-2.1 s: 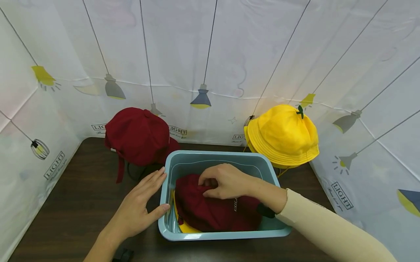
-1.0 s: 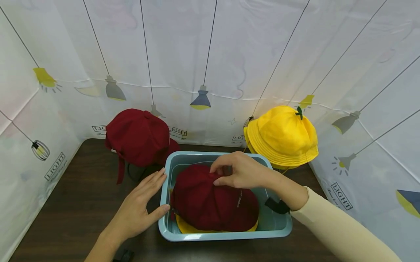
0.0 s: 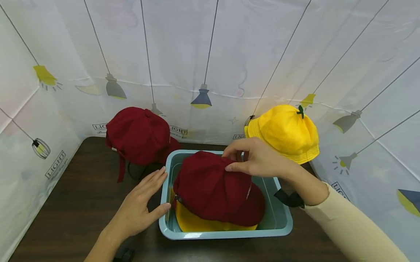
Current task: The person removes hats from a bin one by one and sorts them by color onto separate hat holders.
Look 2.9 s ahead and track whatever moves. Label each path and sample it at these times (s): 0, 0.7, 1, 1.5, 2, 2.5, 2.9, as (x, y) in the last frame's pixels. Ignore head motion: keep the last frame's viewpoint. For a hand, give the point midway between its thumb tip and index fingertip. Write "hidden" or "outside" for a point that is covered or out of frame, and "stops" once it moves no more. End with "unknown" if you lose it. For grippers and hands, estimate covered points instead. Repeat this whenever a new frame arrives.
dark red cap: (215, 188) (215, 173) (213, 165) (210, 152) (202, 139) (190, 127) (179, 116)
right hand: (230, 165) (235, 150) (236, 141) (231, 128) (223, 113) (213, 99) (203, 89)

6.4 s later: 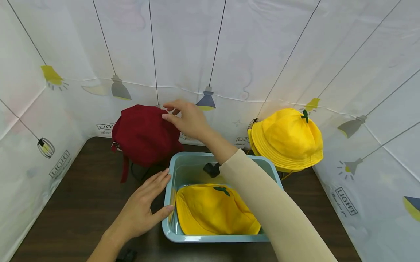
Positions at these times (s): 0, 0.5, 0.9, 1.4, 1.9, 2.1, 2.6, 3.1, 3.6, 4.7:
right hand: (170, 112) (183, 111) (194, 117) (206, 130) (214, 146) (216, 153) (218, 168) (221, 180) (222, 188) (223, 192)

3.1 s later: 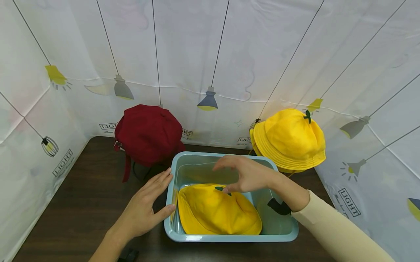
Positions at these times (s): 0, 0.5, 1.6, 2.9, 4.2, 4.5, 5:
yellow bucket hat with green sprout: (219, 211) (219, 211) (219, 210) (224, 196) (246, 173) (253, 165) (272, 152)
right hand: (223, 180) (224, 188) (224, 192) (236, 174) (263, 144) (271, 138) (290, 125)

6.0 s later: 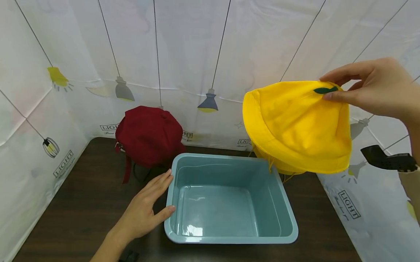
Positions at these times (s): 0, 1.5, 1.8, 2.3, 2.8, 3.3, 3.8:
yellow bucket hat with green sprout: (299, 126) (322, 119) (316, 122) (308, 131) (303, 134) (296, 137) (294, 138)
right hand: (327, 90) (350, 84) (341, 92) (328, 101) (323, 105) (316, 109) (310, 111)

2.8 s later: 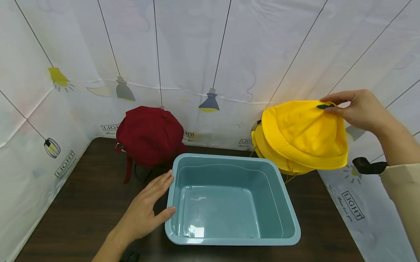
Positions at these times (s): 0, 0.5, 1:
yellow bucket hat with green sprout: (305, 134) (299, 137) (296, 138)
right hand: (326, 105) (319, 108) (313, 110)

